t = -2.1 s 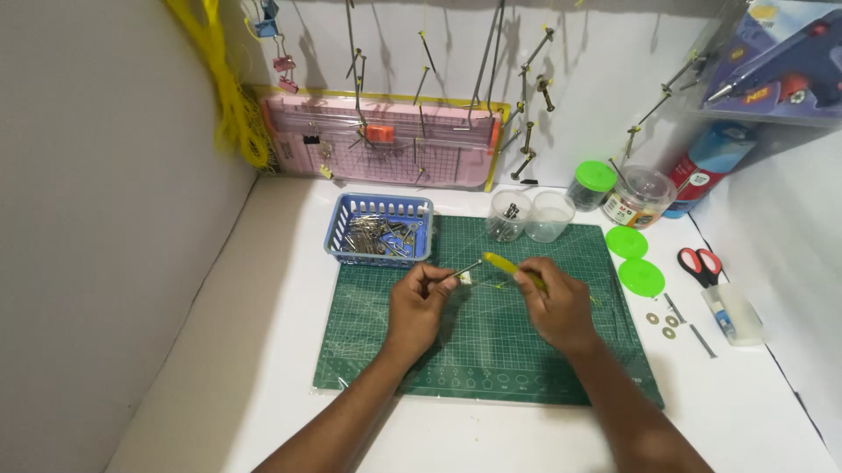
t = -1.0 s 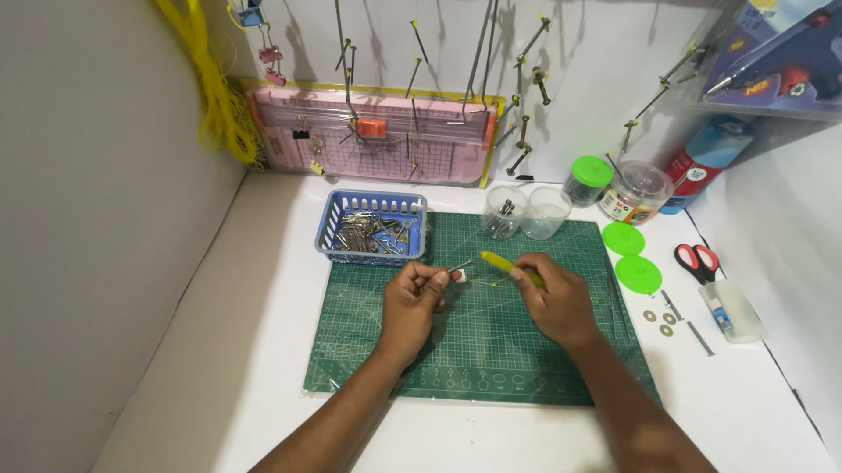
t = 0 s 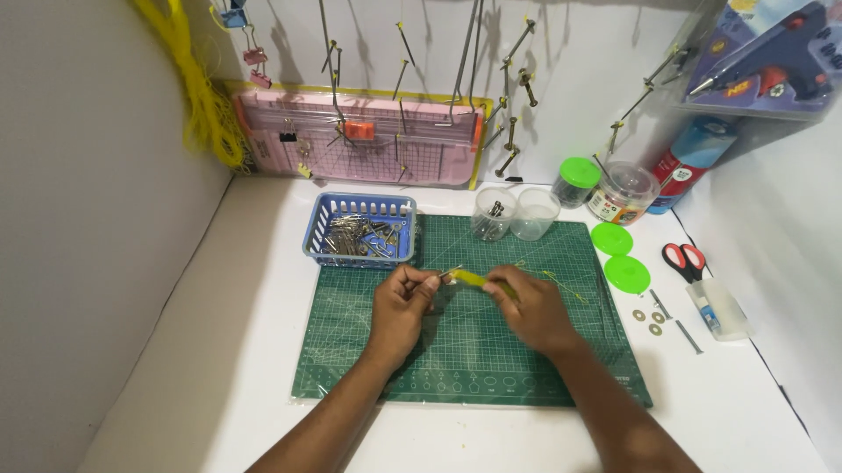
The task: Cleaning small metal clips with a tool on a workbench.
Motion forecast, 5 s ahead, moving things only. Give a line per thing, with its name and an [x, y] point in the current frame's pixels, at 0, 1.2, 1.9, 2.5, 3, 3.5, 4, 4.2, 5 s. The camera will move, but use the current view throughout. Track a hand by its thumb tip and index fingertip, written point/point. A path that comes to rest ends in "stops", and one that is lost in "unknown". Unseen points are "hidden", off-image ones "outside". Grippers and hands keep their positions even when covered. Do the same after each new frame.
yellow toothbrush: [484, 282] [495, 273] [486, 278] [488, 276] [471, 284] [481, 277] [493, 266] [477, 278] [487, 275]
right hand: [486, 290]/[490, 276] [498, 278]/[503, 266] [488, 283]/[493, 270] [491, 279]/[495, 270] [475, 289]/[480, 278] [484, 282]/[487, 271] [497, 272]/[502, 262] [483, 282]/[487, 272] [491, 283]/[497, 272]

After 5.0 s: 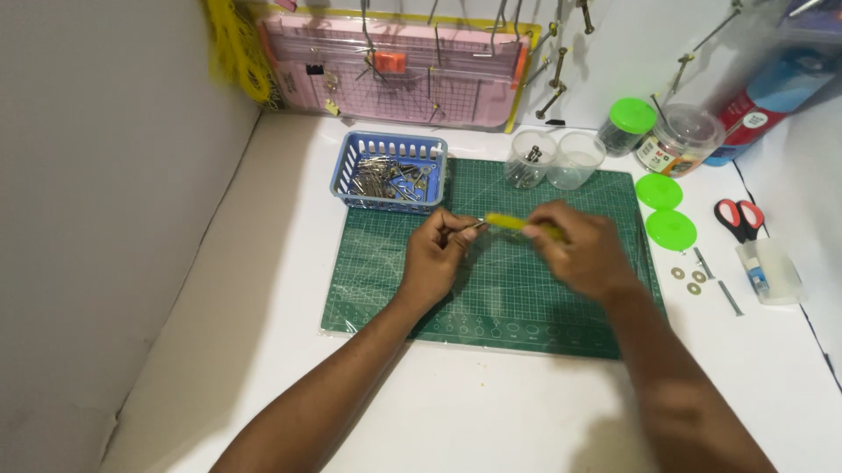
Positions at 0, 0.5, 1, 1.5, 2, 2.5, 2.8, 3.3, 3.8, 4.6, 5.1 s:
yellow toothbrush: [522, 225] [518, 226] [540, 218] [540, 218] [524, 232] [507, 235] [513, 237] [512, 228] [538, 216] [527, 224] [517, 230]
right hand: [526, 233]/[533, 222] [520, 233]/[527, 223] [541, 223]/[548, 215] [543, 222]/[550, 215] [529, 234]/[535, 229] [509, 240]/[514, 234] [522, 234]/[524, 236] [518, 229]/[521, 231] [544, 215]/[547, 218] [533, 223]/[535, 224] [526, 226]/[528, 228]

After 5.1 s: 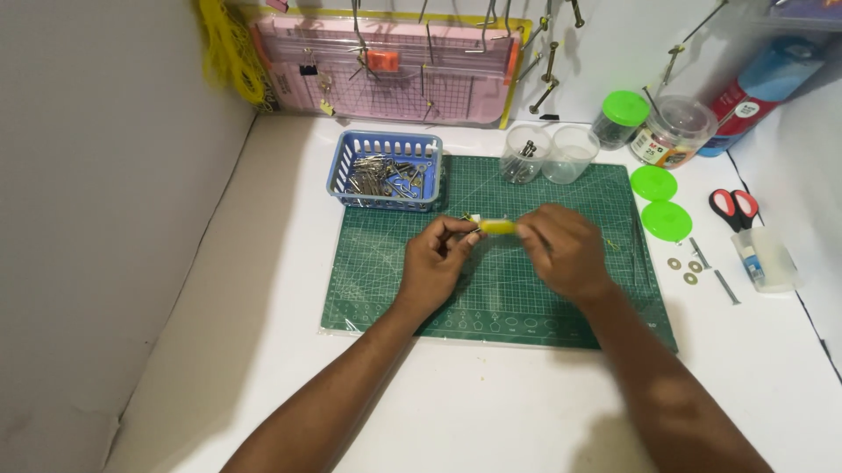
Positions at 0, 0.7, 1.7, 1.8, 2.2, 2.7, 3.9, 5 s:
yellow toothbrush: [512, 229] [529, 216] [513, 227] [530, 219] [531, 217] [524, 229] [514, 228] [536, 212]
left hand: [475, 239]/[475, 232] [477, 246]/[472, 241] [460, 231]/[462, 235] [461, 232]/[462, 237] [468, 234]/[468, 240] [473, 239]/[472, 234] [470, 235]/[467, 232] [480, 245]/[470, 239]
right hand: [520, 224]/[522, 227] [537, 217]/[538, 220] [520, 226]/[522, 227] [537, 216]/[538, 219] [538, 215]/[540, 218] [535, 223]/[536, 228] [493, 247]/[497, 209] [523, 234]/[527, 211]

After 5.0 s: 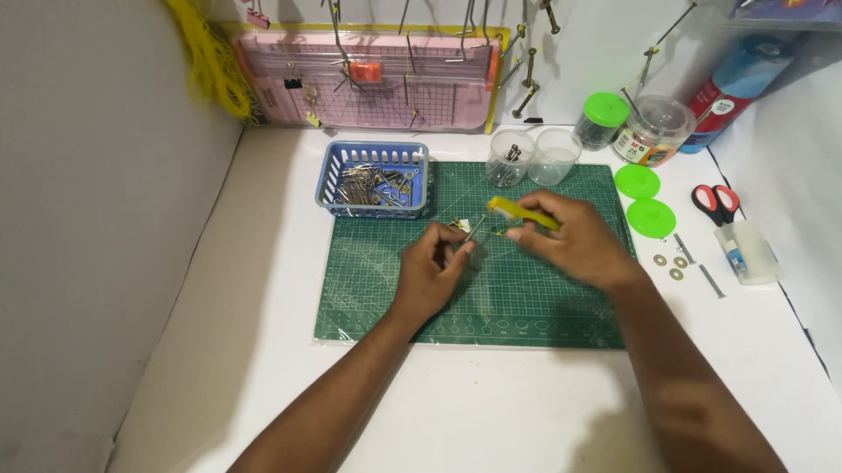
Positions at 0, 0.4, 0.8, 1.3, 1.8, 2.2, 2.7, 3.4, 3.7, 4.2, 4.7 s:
yellow toothbrush: [524, 213] [508, 223] [512, 220] [517, 217] [503, 235] [498, 238] [508, 230] [499, 238] [505, 232] [505, 229] [522, 219]
right hand: [512, 235]/[515, 213] [506, 231]/[511, 230] [509, 231]/[515, 227] [514, 226]/[519, 224] [507, 233]/[512, 242] [502, 237]/[509, 246] [506, 231]/[517, 232] [498, 241]/[506, 243] [506, 234]/[509, 240] [504, 231]/[511, 234] [521, 221]/[526, 226]

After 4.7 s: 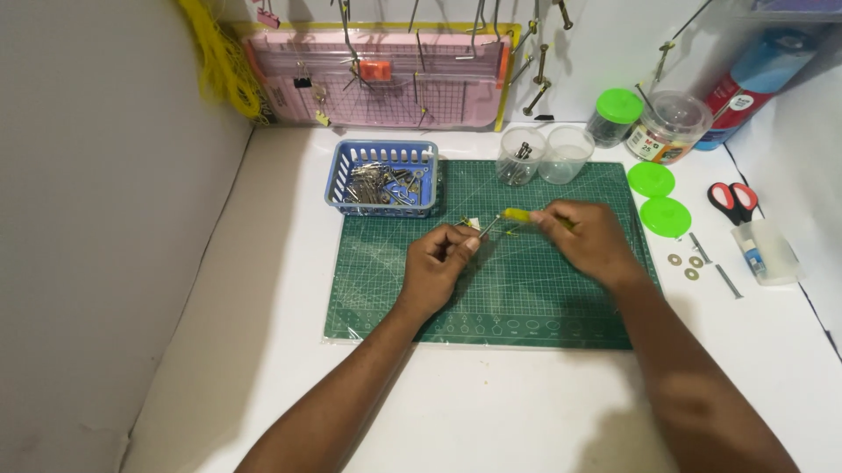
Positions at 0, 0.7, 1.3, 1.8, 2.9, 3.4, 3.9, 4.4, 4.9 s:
yellow toothbrush: [535, 218] [533, 219] [514, 234] [502, 247] [535, 216] [511, 235] stops
long thin metal bolt: [487, 229] [487, 230] [485, 243] [472, 252] [482, 228] [481, 243] [475, 230] [483, 244] [468, 233]
left hand: [474, 242]/[471, 250] [472, 241]/[470, 250] [476, 247]/[472, 252] [472, 251]/[469, 253] [475, 244]/[469, 238] [483, 254]/[472, 248] [461, 237]/[456, 240] [474, 246]/[469, 244] [460, 231]/[467, 227]
right hand: [534, 220]/[539, 225] [532, 222]/[538, 225] [514, 234]/[523, 235] [504, 252]/[517, 250] [535, 217]/[541, 226] [511, 238]/[520, 238] [509, 236]/[518, 237] [497, 246]/[505, 239] [498, 244]/[502, 239]

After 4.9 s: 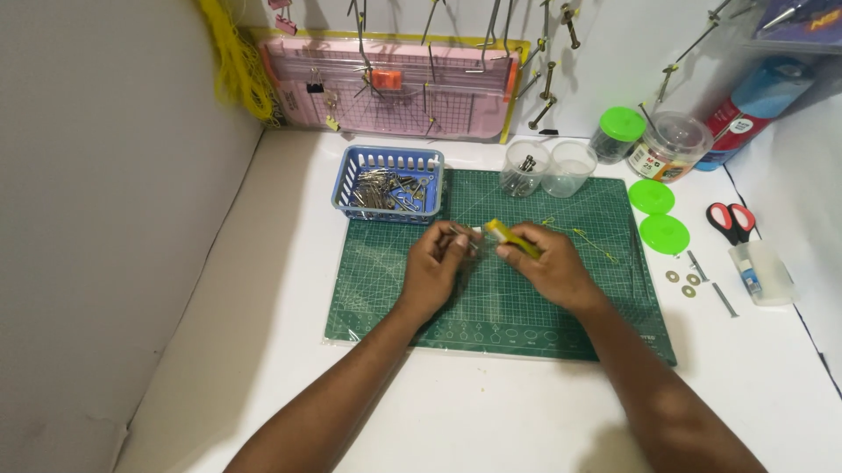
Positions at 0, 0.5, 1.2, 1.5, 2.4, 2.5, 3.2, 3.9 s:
yellow toothbrush: [513, 238] [508, 238] [521, 227] [526, 222] [496, 244] [518, 230] [520, 238] [526, 222]
long thin metal bolt: [470, 240] [486, 254] [496, 253] [486, 233] [475, 236] [476, 237] [487, 249] [484, 234]
left hand: [462, 237]/[469, 234] [490, 263]/[492, 246] [483, 258]/[489, 252] [482, 256]/[480, 250] [468, 249]/[463, 249] [467, 246]/[463, 248] [484, 263]/[477, 249] [476, 250]/[475, 242]
right hand: [499, 252]/[503, 247] [496, 253]/[498, 243] [511, 242]/[509, 246] [519, 232]/[529, 216] [500, 250]/[507, 242] [522, 235]/[526, 225] [507, 250]/[508, 236] [523, 234]/[531, 214]

